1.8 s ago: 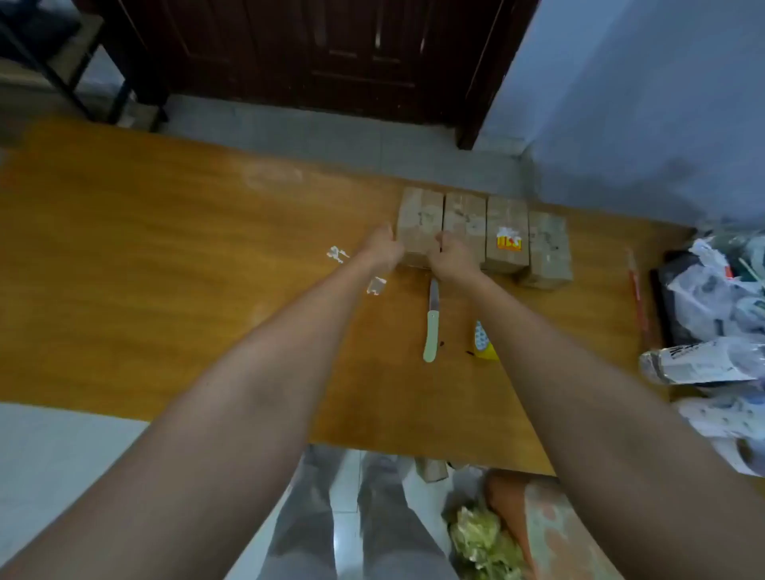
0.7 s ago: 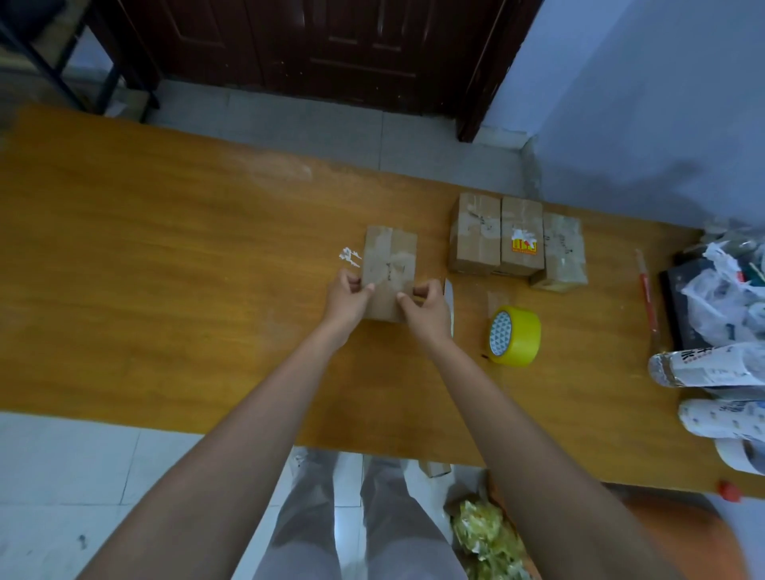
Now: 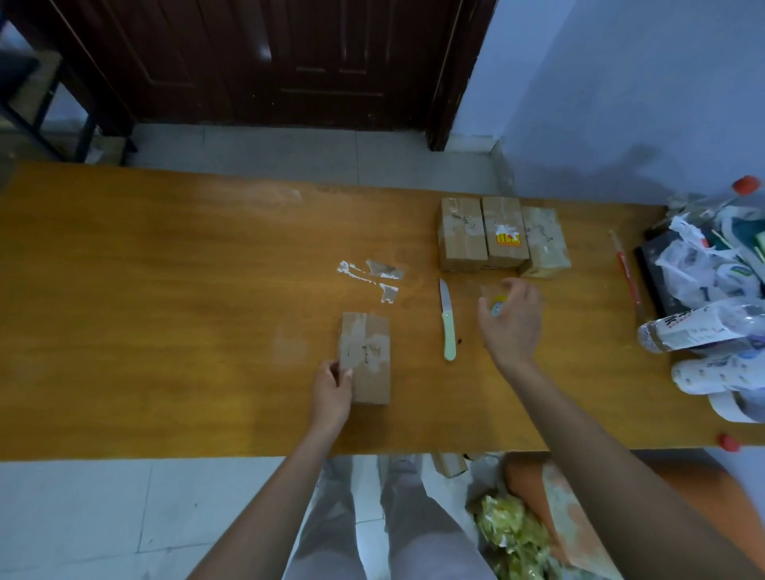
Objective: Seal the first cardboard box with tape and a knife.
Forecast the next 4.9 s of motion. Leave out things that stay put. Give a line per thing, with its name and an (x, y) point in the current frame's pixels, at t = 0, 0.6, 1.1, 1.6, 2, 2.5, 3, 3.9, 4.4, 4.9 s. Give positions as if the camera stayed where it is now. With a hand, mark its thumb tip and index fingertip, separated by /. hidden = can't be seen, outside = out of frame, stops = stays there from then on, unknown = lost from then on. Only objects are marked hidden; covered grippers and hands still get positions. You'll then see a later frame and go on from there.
yellow roll of packing tape: (498, 307) (505, 322) (515, 289) (440, 365) (419, 375) (411, 380) (412, 380) (408, 372) (424, 355) (422, 350)
left hand: (348, 366)/(340, 363) (357, 371)/(329, 364) (356, 369)/(329, 361) (404, 365)/(408, 363) (394, 365)/(402, 354) (384, 372)/(388, 367) (369, 366)/(371, 368) (350, 375)/(342, 362) (329, 348)/(319, 331) (331, 346)/(318, 330)
right hand: (485, 298)/(506, 286) (517, 291)/(533, 312) (530, 273)/(530, 283) (467, 361)/(464, 364) (448, 369)/(461, 376) (444, 374)/(460, 383) (449, 360)/(463, 373) (404, 397)/(425, 372) (432, 378)/(436, 354) (430, 369)/(435, 348)

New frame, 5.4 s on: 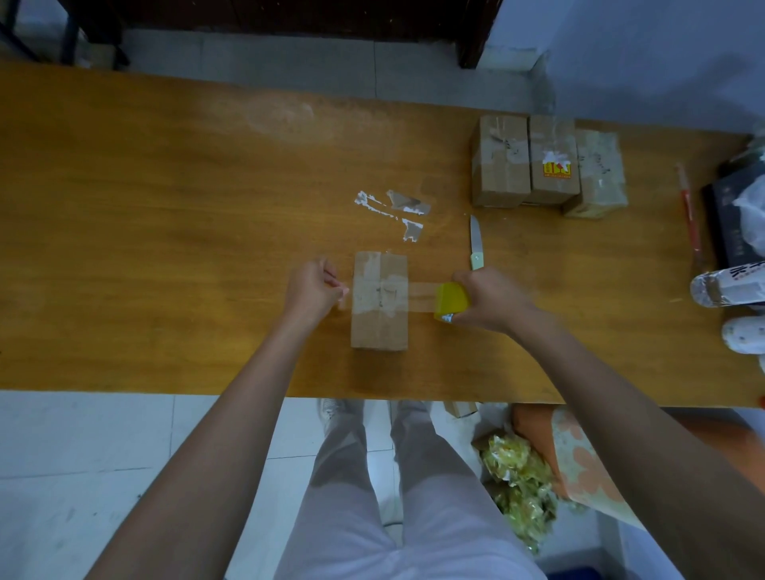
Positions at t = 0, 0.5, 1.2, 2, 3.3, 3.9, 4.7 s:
small brown cardboard box: (380, 300) (380, 300) (380, 298) (341, 299) (328, 295) stops
yellow roll of packing tape: (454, 301) (455, 302) (448, 302) (410, 295) (487, 295) stops
left hand: (345, 291)/(336, 278) (331, 290)/(327, 285) (409, 323)/(353, 285) (329, 242)/(317, 244) (309, 245)/(303, 259) stops
right hand: (451, 318)/(458, 297) (449, 320)/(459, 298) (444, 319)/(451, 295) (427, 312)/(423, 278) (520, 298)/(502, 273) (508, 313)/(496, 274) (505, 276)/(505, 261)

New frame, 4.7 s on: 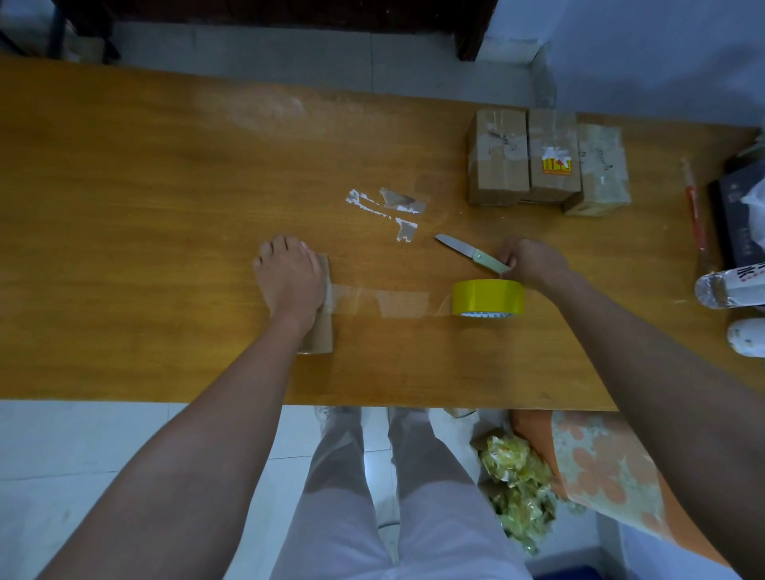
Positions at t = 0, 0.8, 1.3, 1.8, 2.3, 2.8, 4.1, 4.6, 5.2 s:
knife with pale green handle: (476, 255) (450, 217) (352, 326) (350, 328) (349, 321) (350, 328) (350, 327) (342, 336) (388, 230)
left hand: (299, 247)/(292, 261) (301, 243)/(292, 253) (307, 243)/(295, 254) (306, 243)/(295, 253) (307, 243)/(298, 254) (308, 244)/(298, 255) (309, 245)/(300, 254) (306, 247)/(300, 260) (276, 241)/(283, 263)
right hand: (503, 277)/(503, 262) (444, 252)/(450, 252) (345, 352)/(353, 351) (338, 352)/(346, 357) (341, 346)/(349, 352) (342, 354)/(351, 360) (343, 351)/(354, 354) (335, 365)/(343, 370) (390, 250)/(401, 244)

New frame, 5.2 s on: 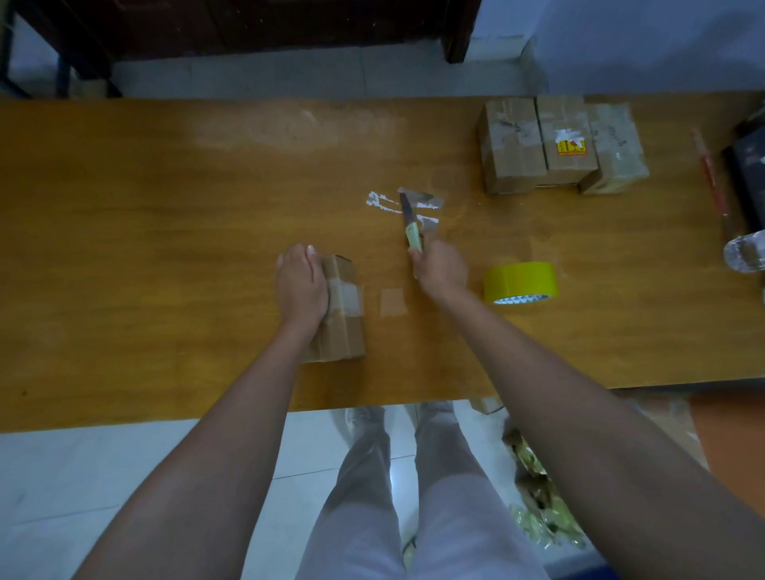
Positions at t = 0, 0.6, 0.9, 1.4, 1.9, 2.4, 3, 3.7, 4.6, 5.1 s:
small brown cardboard box: (335, 309) (325, 308) (321, 309) (319, 309) (325, 309) (351, 279) (396, 267) (423, 283) (410, 276) (399, 281)
left hand: (306, 247)/(314, 268) (298, 250)/(309, 268) (296, 250)/(309, 267) (293, 249)/(306, 267) (297, 248)/(309, 266) (343, 258)/(330, 263) (358, 248)/(367, 255) (405, 260)/(376, 258) (353, 253)/(382, 254) (357, 269)/(379, 267)
right hand: (415, 246)/(425, 240) (328, 293)/(344, 293) (333, 291)/(334, 310) (334, 288)/(337, 320) (347, 284)/(340, 320) (358, 286)/(364, 294) (399, 254)/(398, 259) (430, 254)/(411, 277) (440, 241)/(405, 252) (431, 253)/(409, 260)

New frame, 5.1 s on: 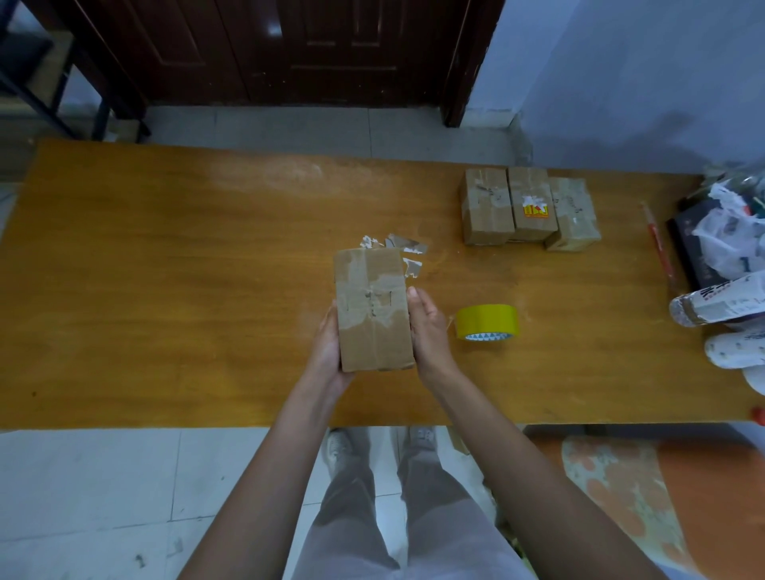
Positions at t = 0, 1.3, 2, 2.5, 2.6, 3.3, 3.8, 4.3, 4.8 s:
small brown cardboard box: (374, 309) (350, 321) (325, 328) (325, 325) (326, 324) (359, 325) stops
yellow roll of packing tape: (486, 322) (486, 322) (449, 327) (459, 337) (468, 330) (479, 309) (482, 304) (481, 312) (483, 321)
left hand: (346, 300)/(365, 299) (319, 307)/(327, 325) (334, 323)/(304, 324) (332, 321)/(304, 321) (332, 320)/(304, 320) (458, 351)/(471, 332) (460, 356)/(459, 326) (456, 343)/(459, 328) (441, 350)/(450, 342)
right hand: (408, 291)/(390, 295) (432, 297)/(447, 291) (427, 316)/(460, 327) (448, 321)/(478, 339) (464, 311)/(488, 329) (498, 279)/(487, 295) (523, 269)/(498, 310) (516, 275)/(507, 327) (522, 290)/(505, 335)

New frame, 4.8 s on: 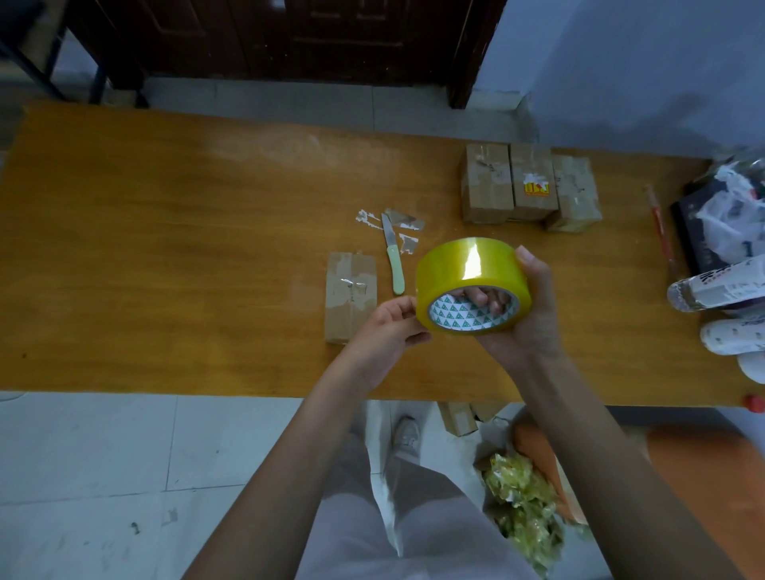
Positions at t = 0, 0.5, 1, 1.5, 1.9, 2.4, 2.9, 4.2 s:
small brown cardboard box: (351, 297) (351, 297) (351, 297) (351, 297) (351, 297) (351, 297) (358, 292) (326, 309)
yellow roll of packing tape: (472, 286) (486, 291) (454, 300) (437, 289) (429, 289) (428, 297) (432, 301) (411, 315)
left hand: (431, 321)/(441, 314) (329, 299)/(328, 301) (309, 293)/(294, 280) (304, 280)/(291, 276) (309, 289)/(298, 285) (317, 292)/(308, 288) (386, 314)/(336, 285) (357, 341)/(286, 307)
right hand: (513, 253)/(495, 301) (486, 273)/(498, 293) (440, 285)/(470, 304) (424, 277)/(451, 296) (418, 279)/(447, 296) (418, 285)/(447, 305) (424, 289)/(453, 308) (426, 329)/(422, 308)

